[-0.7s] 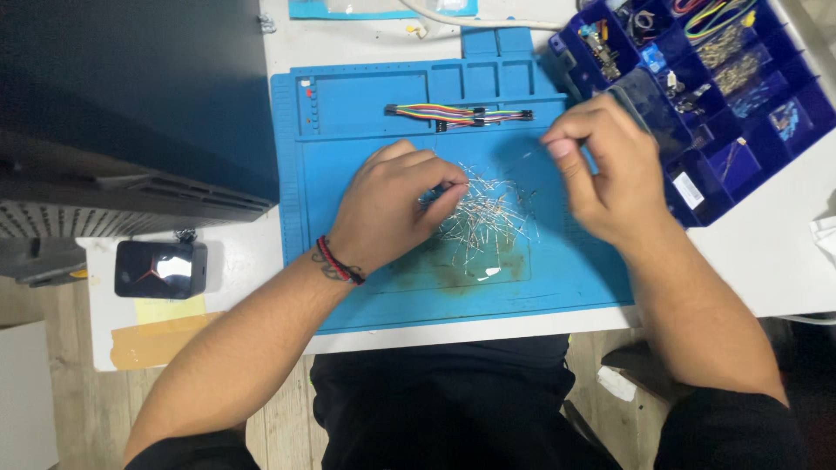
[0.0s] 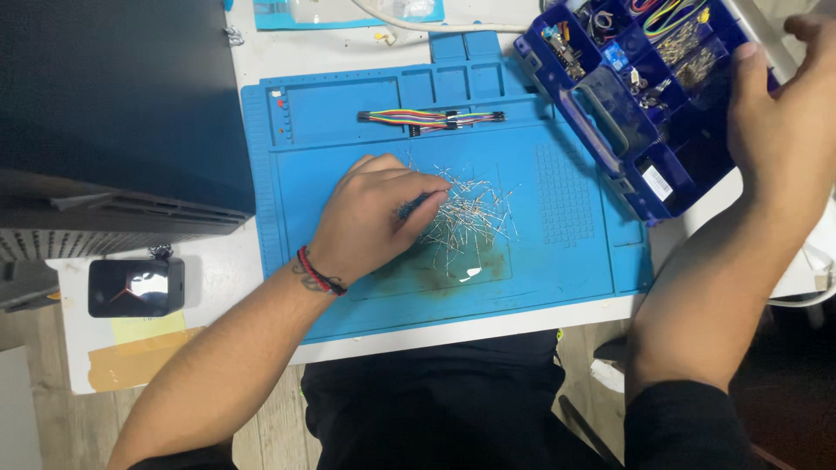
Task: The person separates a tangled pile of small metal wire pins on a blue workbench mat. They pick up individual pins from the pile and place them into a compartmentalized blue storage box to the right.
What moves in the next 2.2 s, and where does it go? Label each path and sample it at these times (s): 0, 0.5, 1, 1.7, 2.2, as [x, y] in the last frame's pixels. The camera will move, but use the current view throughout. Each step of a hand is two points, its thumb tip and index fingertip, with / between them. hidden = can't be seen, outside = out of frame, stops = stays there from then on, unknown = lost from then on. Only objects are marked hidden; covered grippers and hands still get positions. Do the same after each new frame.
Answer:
left hand: [443, 198]/[447, 195] [440, 200]/[452, 195] [441, 199]/[451, 193] [434, 195]/[437, 188] [374, 184]/[386, 177]
right hand: [751, 46]/[782, 24] [465, 191]/[459, 186] [466, 183]/[464, 186] [760, 42]/[764, 47] [663, 60]/[675, 35]

